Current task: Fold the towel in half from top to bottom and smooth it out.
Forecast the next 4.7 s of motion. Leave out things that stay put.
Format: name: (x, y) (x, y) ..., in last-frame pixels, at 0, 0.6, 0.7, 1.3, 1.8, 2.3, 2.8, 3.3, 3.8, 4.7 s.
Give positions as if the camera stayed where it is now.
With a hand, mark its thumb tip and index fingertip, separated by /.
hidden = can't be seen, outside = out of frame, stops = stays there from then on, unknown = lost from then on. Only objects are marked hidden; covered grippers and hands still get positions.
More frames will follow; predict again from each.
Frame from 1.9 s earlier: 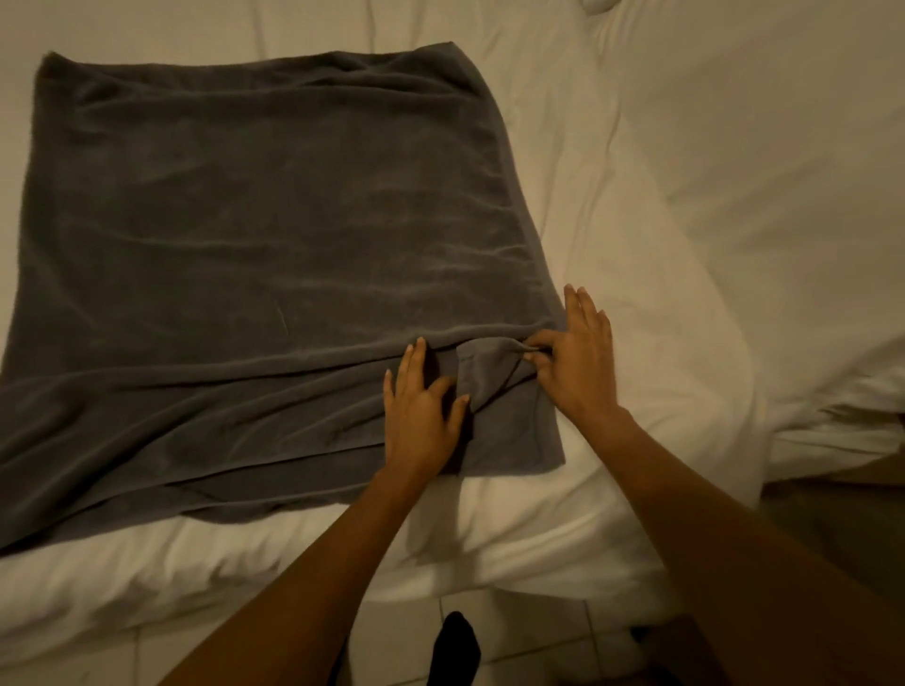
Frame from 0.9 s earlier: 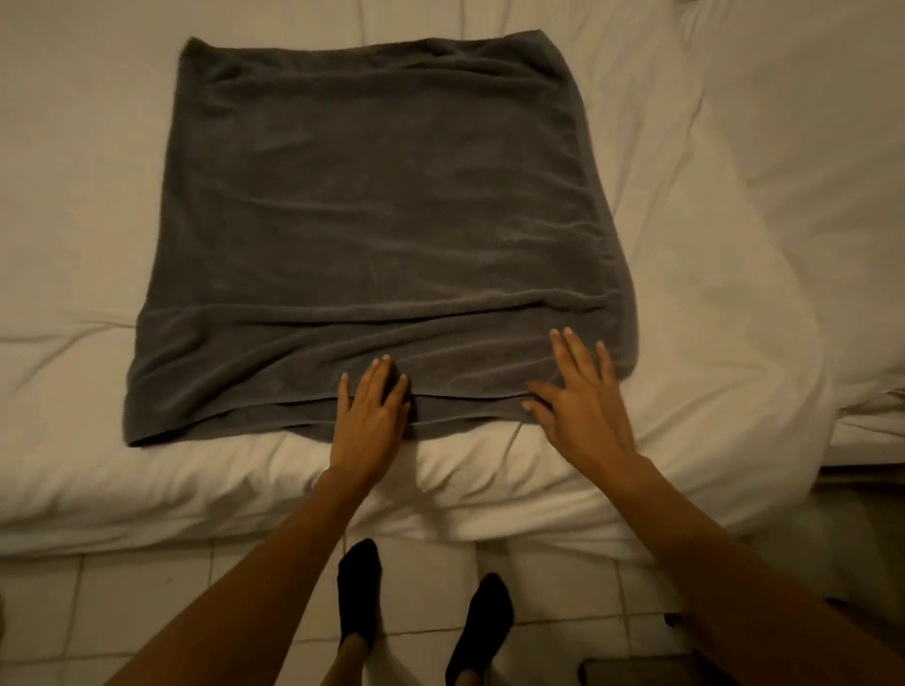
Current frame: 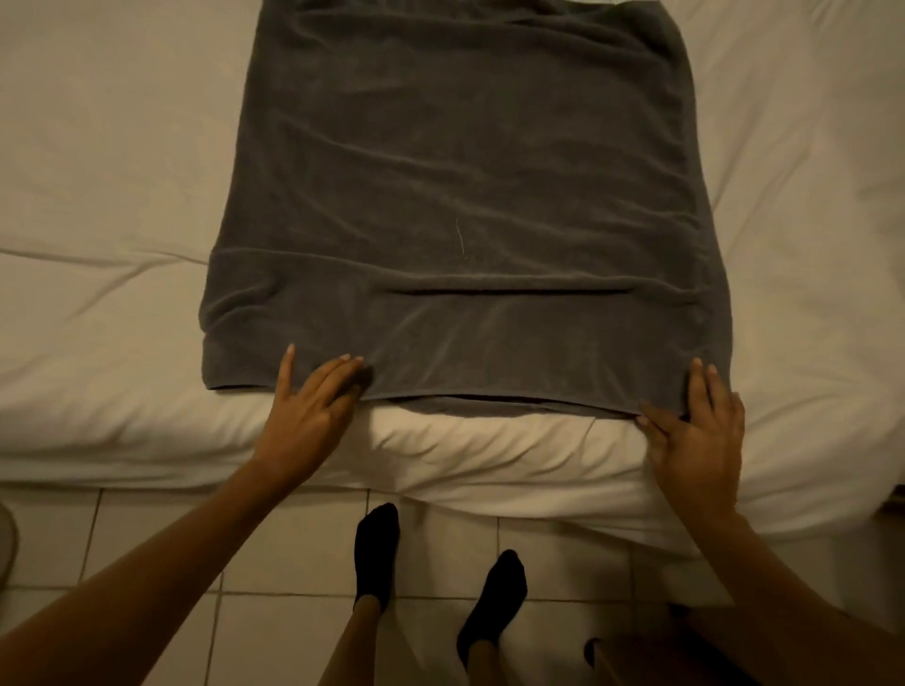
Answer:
gray towel: (470, 198) (467, 200) (465, 200) (462, 206) (467, 216) (465, 219) (458, 223) (459, 225) (451, 261) (433, 224)
left hand: (332, 411)/(350, 381) (399, 415)/(402, 365) (401, 400)/(411, 352) (366, 367)/(375, 323) (335, 354)/(336, 311) (298, 377)/(301, 330) (291, 377)/(287, 326) (264, 394)/(274, 346) (215, 485)/(229, 427) (235, 421)/(247, 350)
right hand: (647, 417)/(646, 409) (541, 423)/(546, 365) (535, 413)/(533, 356) (604, 396)/(600, 337) (633, 398)/(627, 342) (640, 411)/(646, 354) (630, 425)/(636, 376) (656, 440)/(651, 388) (646, 518)/(640, 453) (652, 451)/(652, 387)

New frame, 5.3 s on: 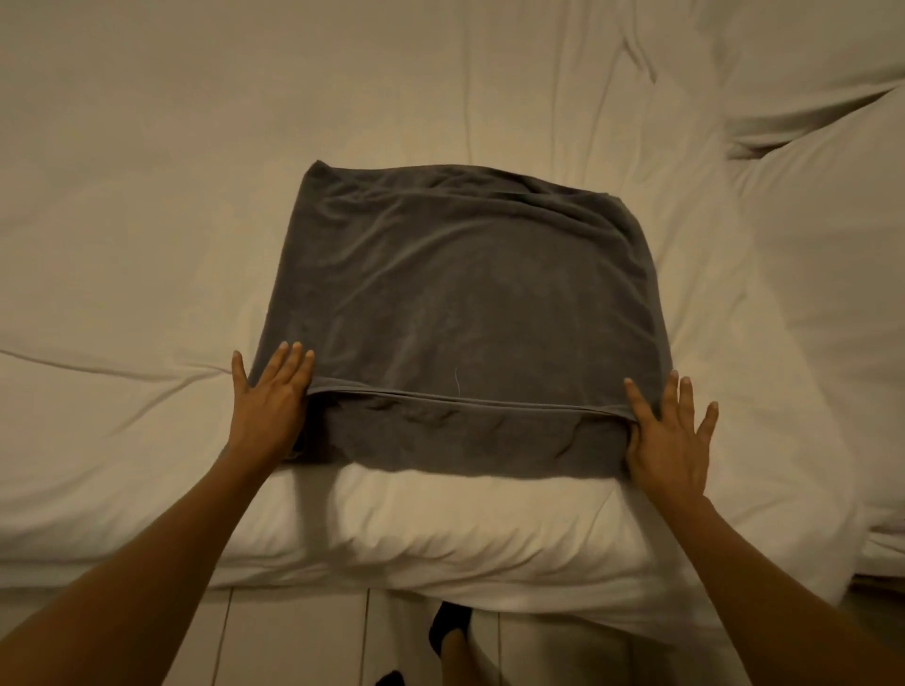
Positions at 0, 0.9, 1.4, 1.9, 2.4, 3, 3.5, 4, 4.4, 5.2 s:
gray towel: (464, 322) (472, 274) (474, 245) (467, 247) (468, 243) (468, 245) (466, 260) (449, 349) (440, 396) (447, 393)
left hand: (292, 392)/(300, 345) (347, 221)/(342, 194) (350, 134)/(345, 118) (404, 202)/(389, 176) (407, 266)/(384, 242) (373, 309)/(369, 265) (356, 323)/(355, 283) (315, 427)/(319, 379) (310, 491)/(307, 438) (263, 400)/(285, 361)
right hand: (635, 420)/(635, 375) (594, 239)/(605, 209) (587, 162)/(604, 137) (536, 217)/(547, 189) (539, 272)/(549, 256) (562, 328)/(565, 288) (580, 338)/(581, 296) (576, 439)/(578, 390) (568, 498)/(569, 441) (409, 464)/(419, 418)

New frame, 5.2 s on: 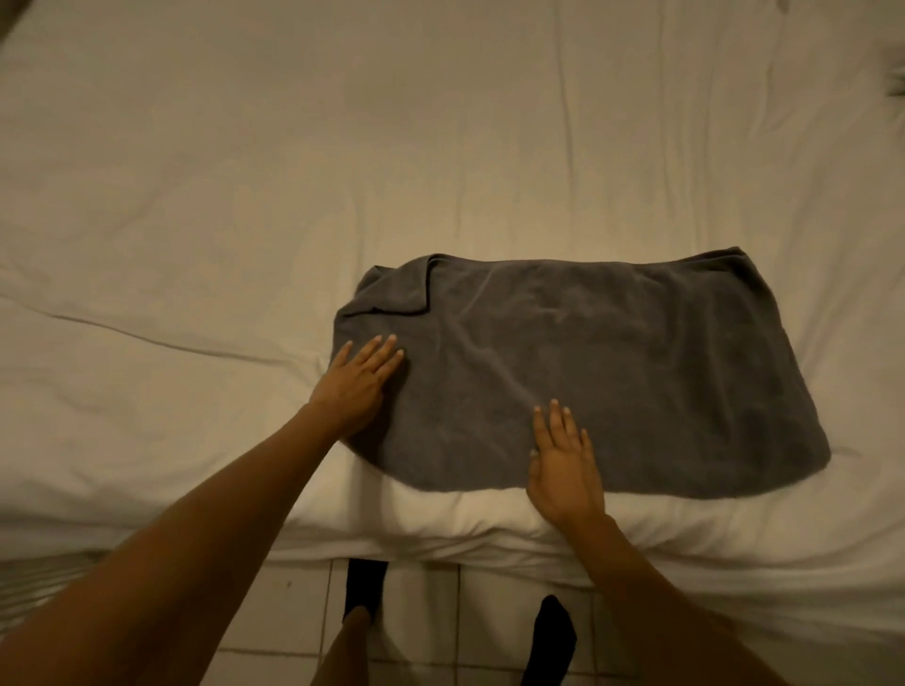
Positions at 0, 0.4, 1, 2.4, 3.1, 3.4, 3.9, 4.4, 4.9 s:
gray towel: (573, 375) (547, 368) (523, 358) (530, 369) (526, 378) (525, 378) (523, 378) stops
left hand: (384, 382)/(401, 342) (384, 343)/(405, 315) (326, 372)/(344, 333) (361, 398)/(368, 382) (329, 436)/(321, 431) (349, 414)/(341, 415) (306, 475)/(302, 471) (320, 397)/(324, 369) (349, 354)/(365, 306)
right hand: (533, 447)/(540, 400) (403, 424)/(420, 382) (338, 445)/(372, 408) (417, 422)/(420, 377) (383, 470)/(402, 424) (395, 439)/(423, 412) (389, 492)/(385, 486) (343, 450)/(370, 417) (301, 424)/(361, 396)

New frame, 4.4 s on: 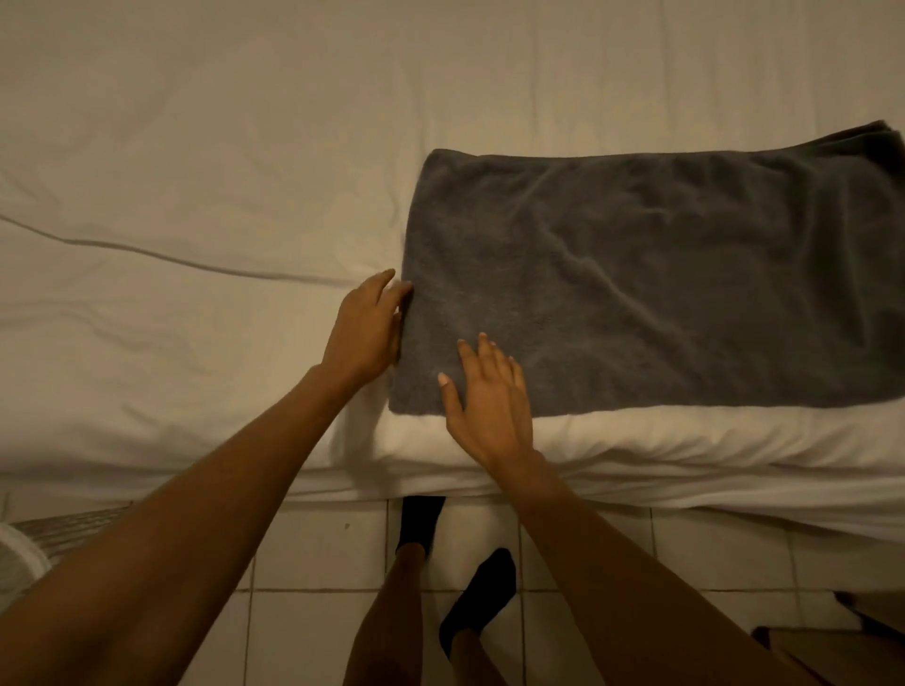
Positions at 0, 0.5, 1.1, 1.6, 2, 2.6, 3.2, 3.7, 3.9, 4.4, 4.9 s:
gray towel: (658, 279) (638, 278) (655, 268) (728, 249) (790, 255) (818, 258) (848, 263) (810, 271) (813, 271) (837, 259) (826, 262)
left hand: (405, 317)/(405, 285) (420, 273)/(437, 214) (439, 223)/(468, 185) (569, 173)/(611, 121) (724, 158)/(783, 106) (901, 142)/outside outside (878, 232)/(876, 185) (880, 235)/(875, 187) (847, 332)/(823, 285) (804, 400)/(801, 332)
right hand: (443, 373)/(463, 337) (383, 350)/(447, 316) (430, 375)/(474, 343) (593, 367)/(650, 339) (768, 343)/(834, 306) outside outside (902, 305)/outside (901, 307)/outside outside outside

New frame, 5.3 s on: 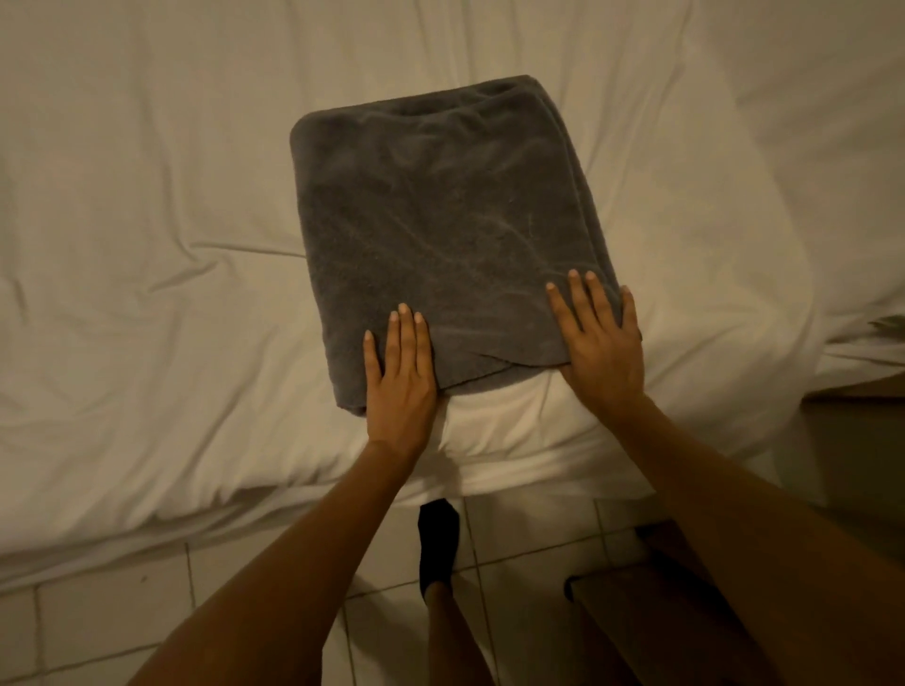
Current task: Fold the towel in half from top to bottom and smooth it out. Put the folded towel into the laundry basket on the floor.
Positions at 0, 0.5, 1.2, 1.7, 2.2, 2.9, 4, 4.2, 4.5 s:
gray towel: (452, 243) (451, 234) (182, 197) hidden hidden hidden hidden outside outside
left hand: (429, 377)/(408, 327) (390, 347)/(370, 290) outside unknown
right hand: (544, 338)/(561, 285) (565, 352)/(555, 271) (452, 73)/outside unknown

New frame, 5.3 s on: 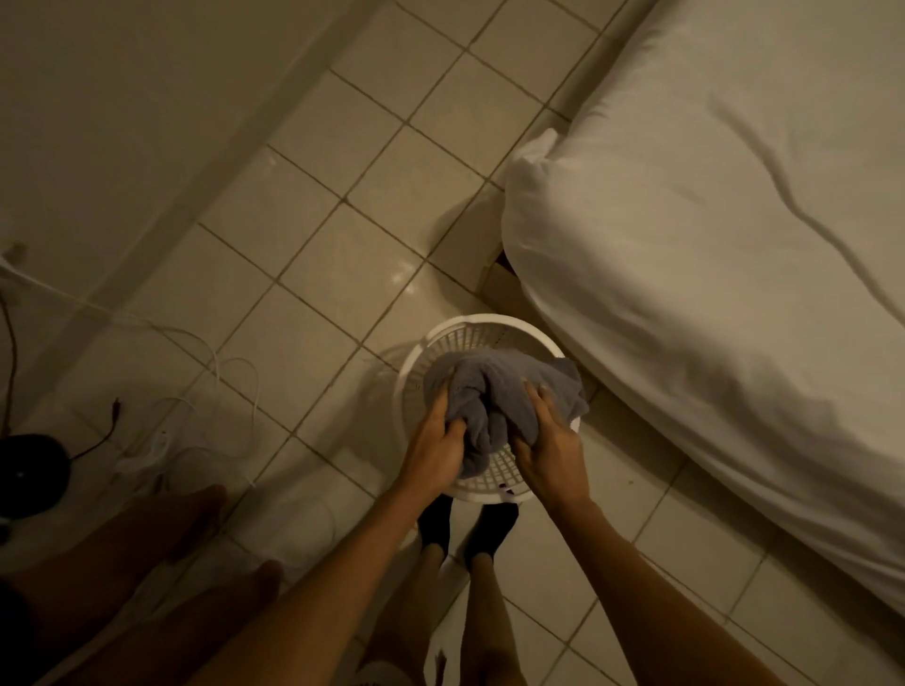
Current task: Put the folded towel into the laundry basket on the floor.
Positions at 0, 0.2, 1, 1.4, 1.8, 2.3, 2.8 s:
gray towel: (498, 400) (483, 398) (481, 417) (483, 413) (475, 411) stops
left hand: (463, 408)/(457, 372) (473, 396)/(458, 369) (460, 420)/(449, 402) (463, 411)/(457, 394) (447, 426)/(438, 414) (465, 431)/(465, 408) (468, 438)/(466, 414)
right hand: (505, 428)/(526, 381) (498, 434)/(512, 390) (489, 441)/(482, 407) (496, 421)/(486, 386) (474, 457)/(479, 417) (500, 447)/(503, 431) (473, 447)/(489, 433)

